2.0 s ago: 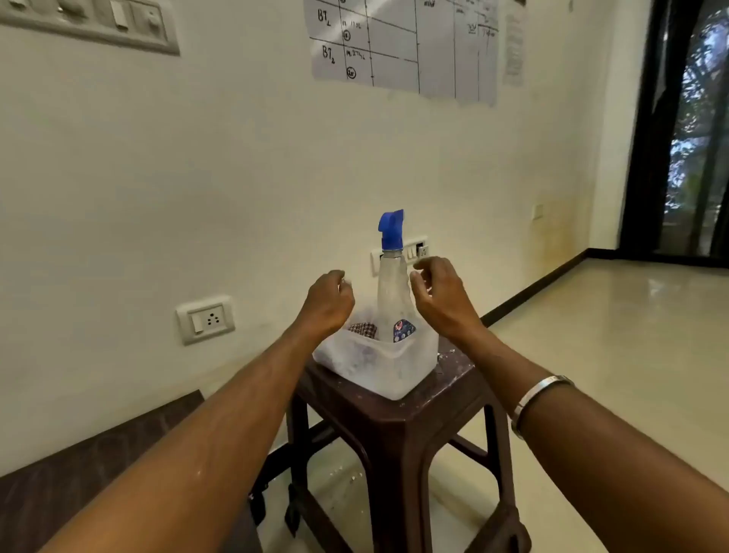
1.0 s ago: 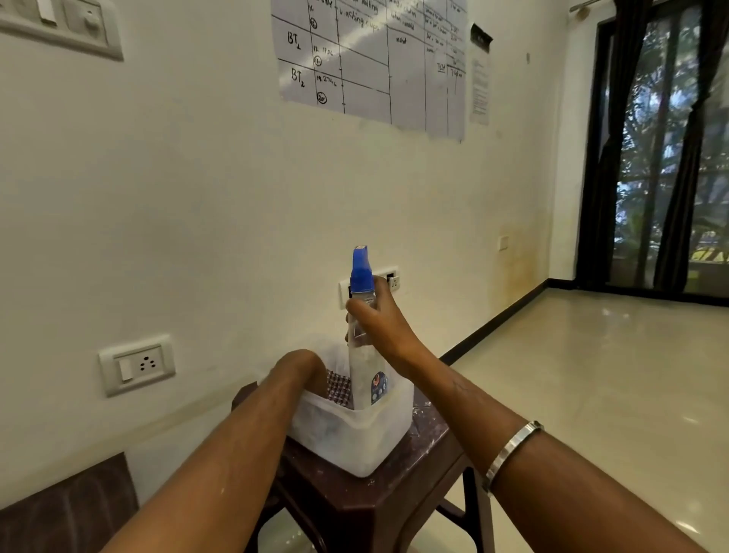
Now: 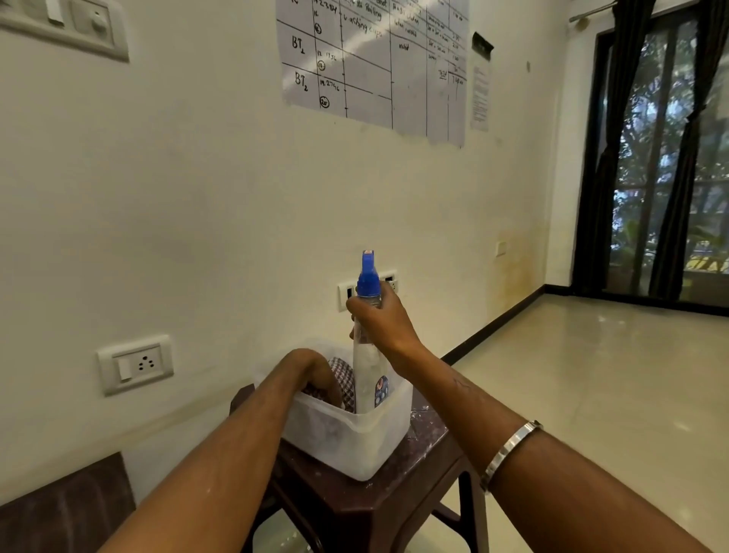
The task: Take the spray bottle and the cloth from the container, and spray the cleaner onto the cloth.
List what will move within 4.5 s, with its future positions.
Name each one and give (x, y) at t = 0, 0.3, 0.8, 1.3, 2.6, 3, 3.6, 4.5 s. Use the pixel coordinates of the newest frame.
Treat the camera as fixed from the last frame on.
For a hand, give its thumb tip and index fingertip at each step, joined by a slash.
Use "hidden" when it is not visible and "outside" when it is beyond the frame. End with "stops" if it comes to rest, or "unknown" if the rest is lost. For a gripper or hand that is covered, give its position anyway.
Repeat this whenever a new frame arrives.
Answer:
clear spray bottle with blue nozzle: (370, 345) (371, 347) (343, 274) (204, 457) (212, 496) (200, 519) (181, 499) (269, 320)
checkered cloth: (339, 384) (327, 362) (252, 290) (127, 311) (111, 323) (98, 326) (101, 332) (185, 280)
left hand: (342, 409)/(323, 398) (346, 375)/(322, 358) (238, 254)/(275, 263) (128, 281)/(179, 276) (89, 291)/(142, 285) (77, 293)/(129, 286) (86, 298)/(135, 292) (168, 245)/(197, 246)
right hand: (349, 302)/(356, 293) (346, 295)/(353, 293) (311, 188)/(317, 179) (131, 340)/(136, 350) (131, 395)/(149, 402) (117, 424)/(134, 421) (105, 395)/(108, 407) (216, 227)/(230, 232)

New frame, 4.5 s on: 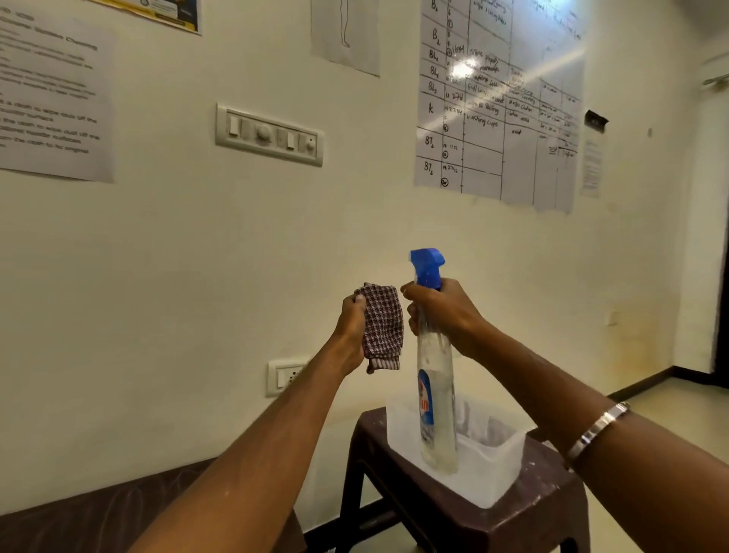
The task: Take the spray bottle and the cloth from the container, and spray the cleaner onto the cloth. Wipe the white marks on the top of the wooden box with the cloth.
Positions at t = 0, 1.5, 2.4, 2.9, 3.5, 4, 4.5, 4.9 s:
clear spray bottle with blue nozzle: (434, 360) (476, 392) (477, 393) (477, 393) hidden hidden hidden hidden
checkered cloth: (382, 326) (419, 358) (334, 381) (231, 421) (171, 492) (224, 458) (248, 462) (245, 456)
left hand: (360, 299)/(375, 302) (395, 326)/(401, 329) (309, 341)/(321, 342) (204, 385)/(232, 387) (165, 451)/(185, 457) outside/(133, 529) outside/(139, 527) outside/(137, 526)
right hand: (404, 295)/(407, 297) (450, 343)/(475, 342) (347, 356)/(357, 340) (224, 387)/(219, 391) (150, 465)/(156, 448) (209, 465)/(223, 447) (231, 449)/(247, 442) (239, 454)/(239, 438)

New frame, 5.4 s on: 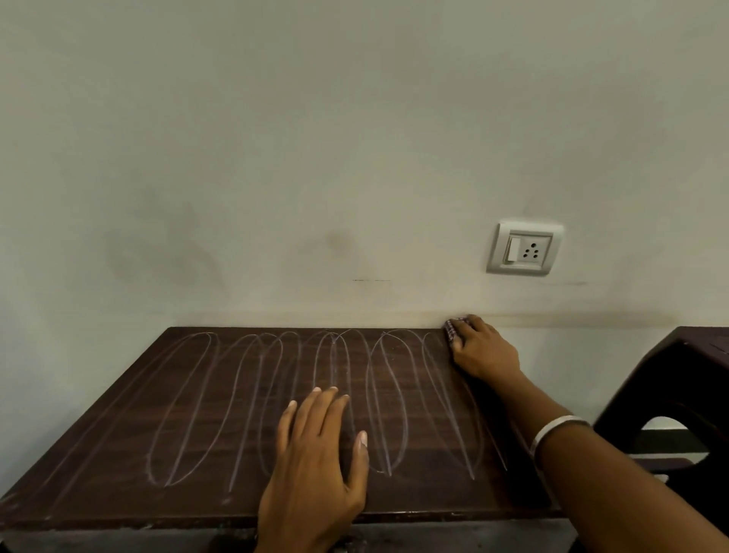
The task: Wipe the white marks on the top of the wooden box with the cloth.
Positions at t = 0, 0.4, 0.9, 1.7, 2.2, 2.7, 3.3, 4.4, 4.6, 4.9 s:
checkered cloth: (460, 335) (454, 335) (456, 344) (480, 354) (476, 368) (469, 381) (472, 394) (475, 421) (501, 429) (527, 436)
left hand: (366, 435)/(355, 395) (366, 436)/(354, 400) (363, 433)/(354, 399) (362, 436)/(353, 406) (361, 434)/(348, 399) (359, 436)/(345, 398) (357, 437)/(342, 400) (358, 438)/(341, 399) (354, 440)/(339, 401) (340, 445)/(331, 405)
right hand: (455, 333)/(454, 317) (446, 335)/(446, 318) (447, 346)/(447, 326) (473, 359)/(473, 338) (471, 375)/(470, 349) (461, 389)/(460, 359) (465, 403)/(463, 370) (466, 436)/(466, 397) (494, 440)/(491, 400) (512, 442)/(514, 404)

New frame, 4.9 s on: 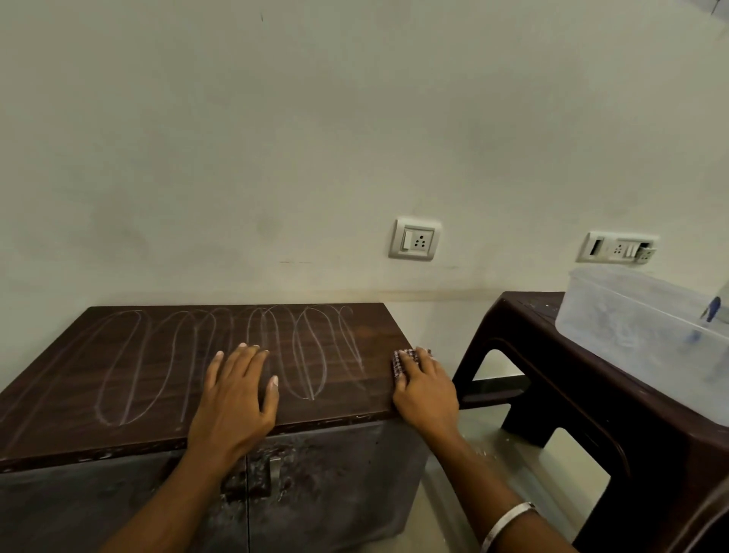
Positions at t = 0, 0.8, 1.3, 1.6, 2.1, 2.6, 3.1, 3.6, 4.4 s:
checkered cloth: (409, 365) (357, 365) (380, 361) (345, 357) (355, 349) (372, 347) (360, 339) (336, 336) (354, 325)
left hand: (275, 377)/(265, 355) (253, 382)/(240, 359) stops
right hand: (399, 369)/(402, 346) (343, 375)/(349, 348) (363, 368)/(370, 345) (333, 366)/(336, 342) (341, 358)/(346, 335) (360, 353)/(364, 331) (350, 346)/(355, 326) (327, 342)/(329, 321) (345, 331)/(350, 313)

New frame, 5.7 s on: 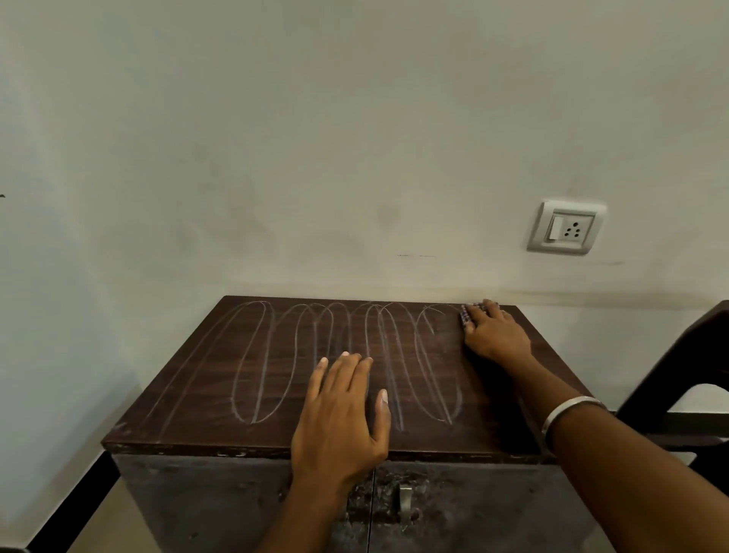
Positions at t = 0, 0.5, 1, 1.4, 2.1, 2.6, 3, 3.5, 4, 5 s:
checkered cloth: (474, 315) (455, 310) (422, 303) (440, 302) (428, 312) (503, 322) (428, 326) (495, 335) (484, 345) (542, 373)
left hand: (383, 392)/(370, 360) (382, 392)/(372, 359) (316, 393)/(314, 364) (317, 393)/(313, 365) (315, 394)/(310, 367) stops
right hand: (465, 318)/(468, 303) (452, 314)/(456, 302) (414, 310)/(418, 295) (428, 307)/(433, 295) (419, 319)/(422, 301) (495, 329)/(501, 311) (420, 337)/(422, 315) (481, 343)/(487, 322) (472, 355)/(476, 332) (532, 385)/(535, 356)

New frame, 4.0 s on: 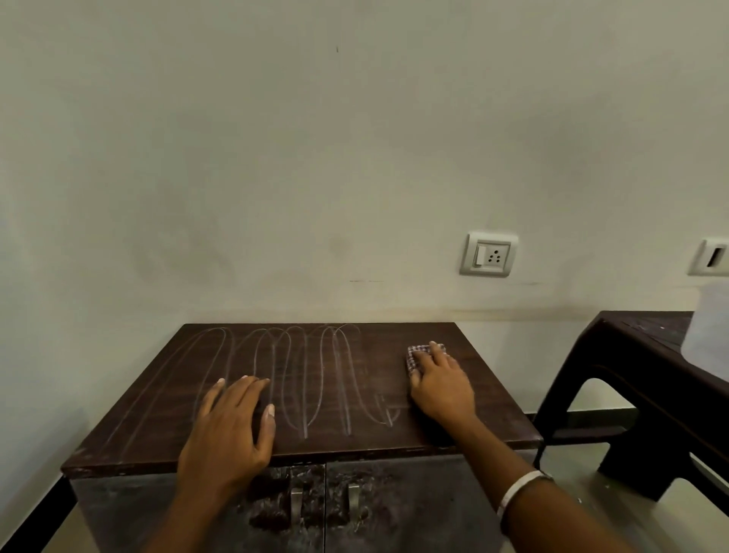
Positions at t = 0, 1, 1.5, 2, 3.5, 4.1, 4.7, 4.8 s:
checkered cloth: (423, 357) (468, 377) (394, 390) (506, 398) (356, 382) (380, 370) (365, 361) (379, 358)
left hand: (271, 407)/(265, 387) (271, 409)/(265, 387) (270, 409)/(264, 385) (271, 408)/(263, 386) (248, 410)/(243, 385) stops
right hand: (412, 366)/(417, 346) (460, 387)/(464, 363) (385, 406)/(386, 376) (497, 409)/(500, 383) (334, 396)/(343, 367) (362, 383)/(370, 358) (351, 371)/(358, 348) (364, 369)/(371, 347)

